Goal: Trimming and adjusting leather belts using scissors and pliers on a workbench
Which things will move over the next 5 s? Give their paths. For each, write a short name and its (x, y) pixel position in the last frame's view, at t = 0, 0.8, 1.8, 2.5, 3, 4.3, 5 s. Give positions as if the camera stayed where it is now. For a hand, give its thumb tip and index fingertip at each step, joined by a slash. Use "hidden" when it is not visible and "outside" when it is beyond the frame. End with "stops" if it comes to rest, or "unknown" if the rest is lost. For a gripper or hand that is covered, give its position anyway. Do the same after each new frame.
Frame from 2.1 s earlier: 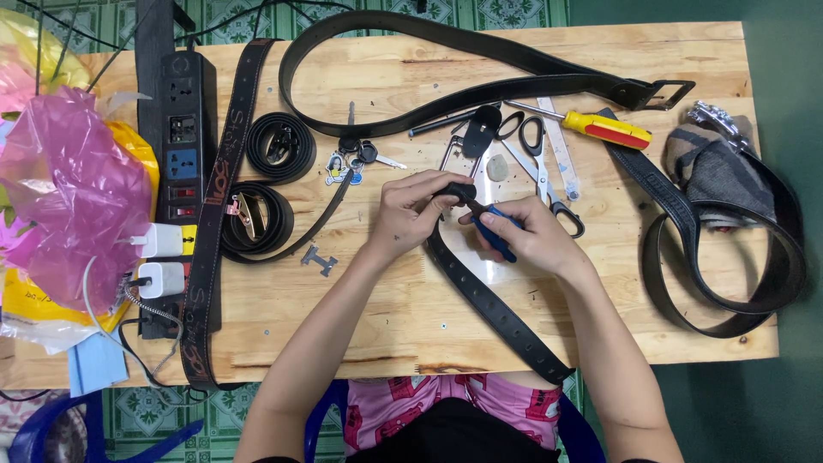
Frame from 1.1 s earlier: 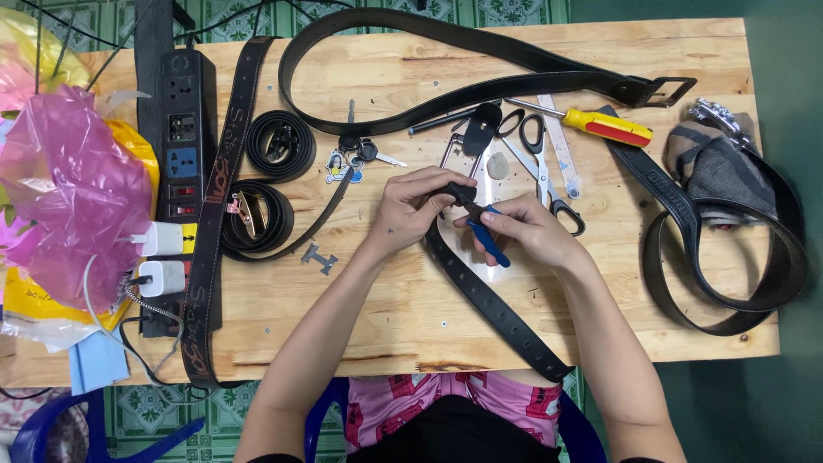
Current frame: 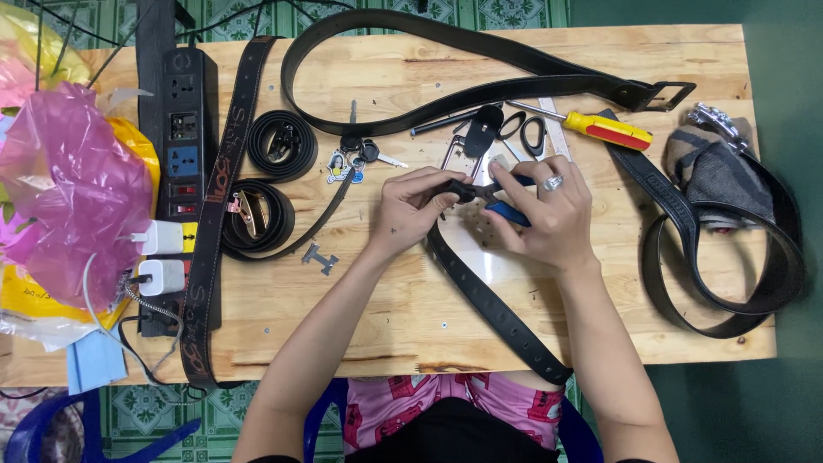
blue-handled pliers: (500, 198) (497, 197) (492, 204) (493, 204) (491, 203) (492, 209) (484, 214)
right hand: (484, 210)/(490, 168) (482, 204)/(489, 168) (478, 211)/(484, 177) (478, 206)/(488, 176) (474, 205)/(489, 175) (475, 219)/(478, 183) (469, 218)/(466, 201)

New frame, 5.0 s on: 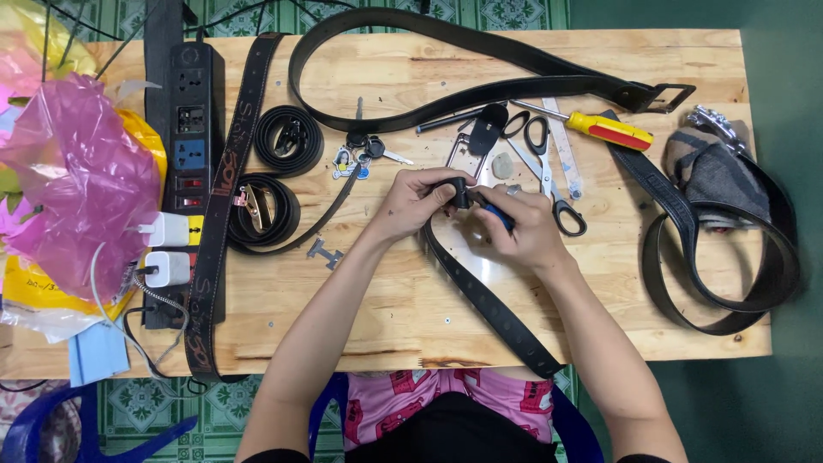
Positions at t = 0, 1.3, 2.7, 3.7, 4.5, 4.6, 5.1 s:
blue-handled pliers: (491, 208) (470, 216) (489, 195) (523, 187) (496, 191) (495, 191) (496, 199)
left hand: (460, 184)/(473, 178) (455, 176)/(464, 166) (462, 175)/(466, 154) (445, 171)/(448, 153) (461, 176)/(465, 155) (460, 176)/(464, 155) (451, 170)/(455, 151)
right hand: (477, 212)/(473, 196) (466, 203)/(453, 235) (471, 194)/(487, 166) (499, 184)/(510, 166) (472, 189)/(494, 156) (474, 190)/(493, 158) (473, 207)/(479, 183)

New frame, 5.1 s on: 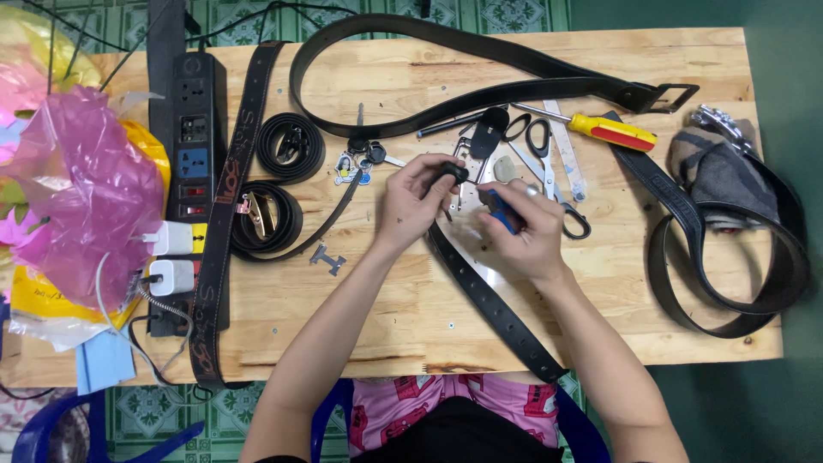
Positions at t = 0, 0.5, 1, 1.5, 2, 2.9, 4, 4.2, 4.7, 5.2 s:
right hand: (473, 213)/(479, 188) (474, 195)/(492, 162) (475, 200)/(489, 174) (472, 203)/(490, 174) (475, 196)/(496, 163) (475, 196)/(496, 164) (474, 196)/(495, 165) (472, 197)/(493, 164) (471, 206)/(487, 178) (480, 190)/(503, 160)

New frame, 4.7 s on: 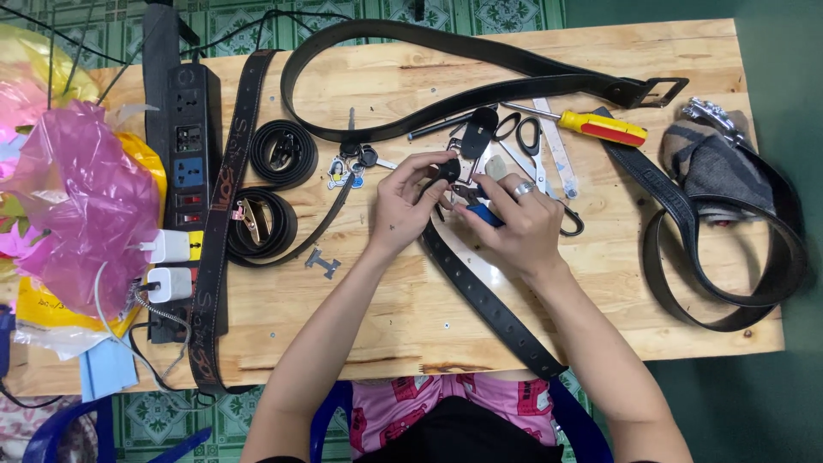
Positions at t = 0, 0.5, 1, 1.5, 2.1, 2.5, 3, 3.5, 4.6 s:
blue-handled pliers: (480, 206) (485, 192) (484, 195) (499, 183) (488, 193) (487, 196) stops
left hand: (445, 177)/(448, 156) (442, 176)/(453, 165) (460, 186)/(458, 181) (465, 195)/(456, 166) (446, 181)/(444, 152) (453, 187)/(451, 172) stops
right hand: (458, 207)/(473, 179) (466, 190)/(488, 160) (458, 197)/(476, 165) (480, 180)/(501, 151) (468, 196)/(487, 159) (464, 196)/(483, 164) (465, 203)/(481, 174) (465, 194)/(481, 166) (460, 197)/(478, 166)

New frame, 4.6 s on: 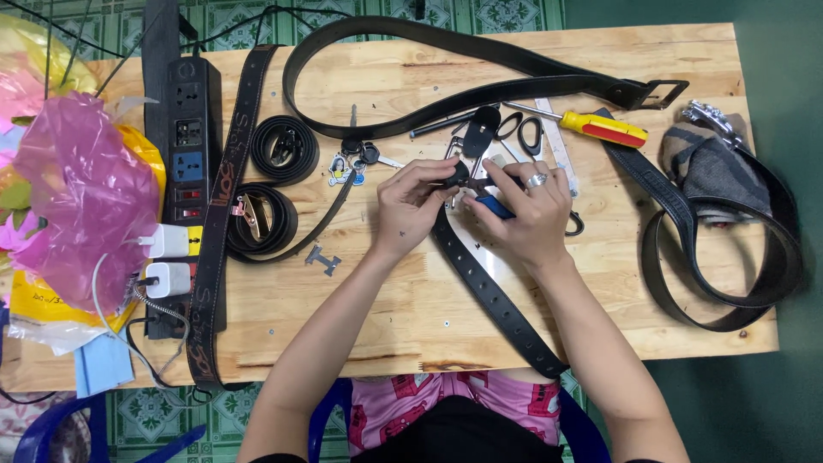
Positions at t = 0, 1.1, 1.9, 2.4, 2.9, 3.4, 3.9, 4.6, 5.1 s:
blue-handled pliers: (489, 195) (489, 194) (490, 198) (491, 194) (490, 196) (489, 197) (494, 190) (511, 185) (497, 198)
left hand: (455, 183)/(454, 168) (457, 182)/(457, 170) (458, 182)/(455, 168) (458, 180)/(455, 167) (461, 182)/(459, 168) (454, 178)/(451, 160) (450, 175)/(461, 160) (449, 176)/(457, 143) (448, 173)/(458, 140)
right hand: (466, 194)/(484, 164) (465, 197)/(483, 162) (471, 203)/(481, 174) (467, 198)/(482, 161) (466, 199)/(480, 167) (467, 201)/(477, 172) (472, 189)/(493, 158) (485, 177)/(510, 144) (487, 200)/(492, 183)

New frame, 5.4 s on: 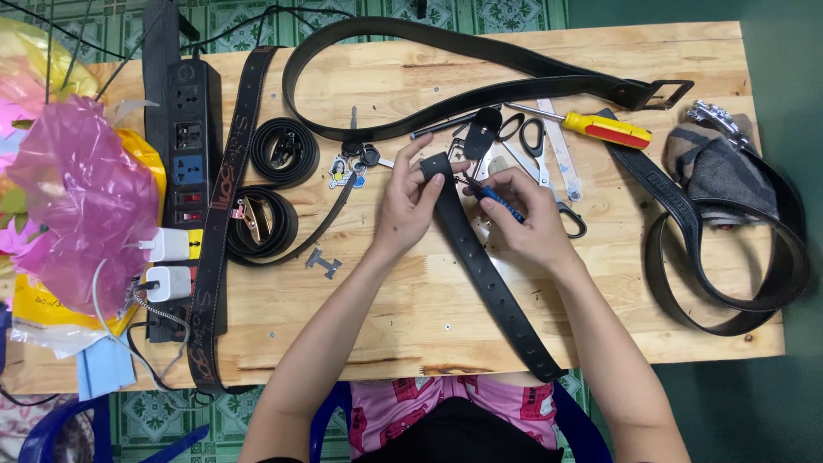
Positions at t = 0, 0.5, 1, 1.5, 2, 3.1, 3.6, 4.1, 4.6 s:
black leather belt strap with punched holes: (486, 278) (495, 270) (495, 269) (495, 270) (495, 269) (489, 274) (464, 264) (466, 286) (462, 300)
blue-handled pliers: (492, 198) (495, 183) (497, 182) (494, 183) (493, 183) (572, 146) (593, 157) (598, 174) (598, 174)
black-handled scissor blade: (547, 189) (547, 189) (547, 189) (547, 189) (547, 189) (547, 189) (547, 189) (534, 206) (491, 239)
left hand: (440, 173)/(442, 143) (439, 172)/(441, 147) (444, 180)/(438, 153) (444, 178)/(438, 158) (444, 175)/(436, 154) (439, 169)/(443, 164) (395, 147)/(413, 149) (417, 157)/(425, 167) (421, 161)/(432, 177)
right hand: (484, 200)/(484, 188) (469, 210)/(487, 175) (471, 210)/(490, 174) (471, 214)/(488, 178) (500, 182)/(489, 168) (559, 149)/(581, 144) (578, 162)/(591, 154) (531, 189)/(542, 184) (496, 210)/(508, 191)

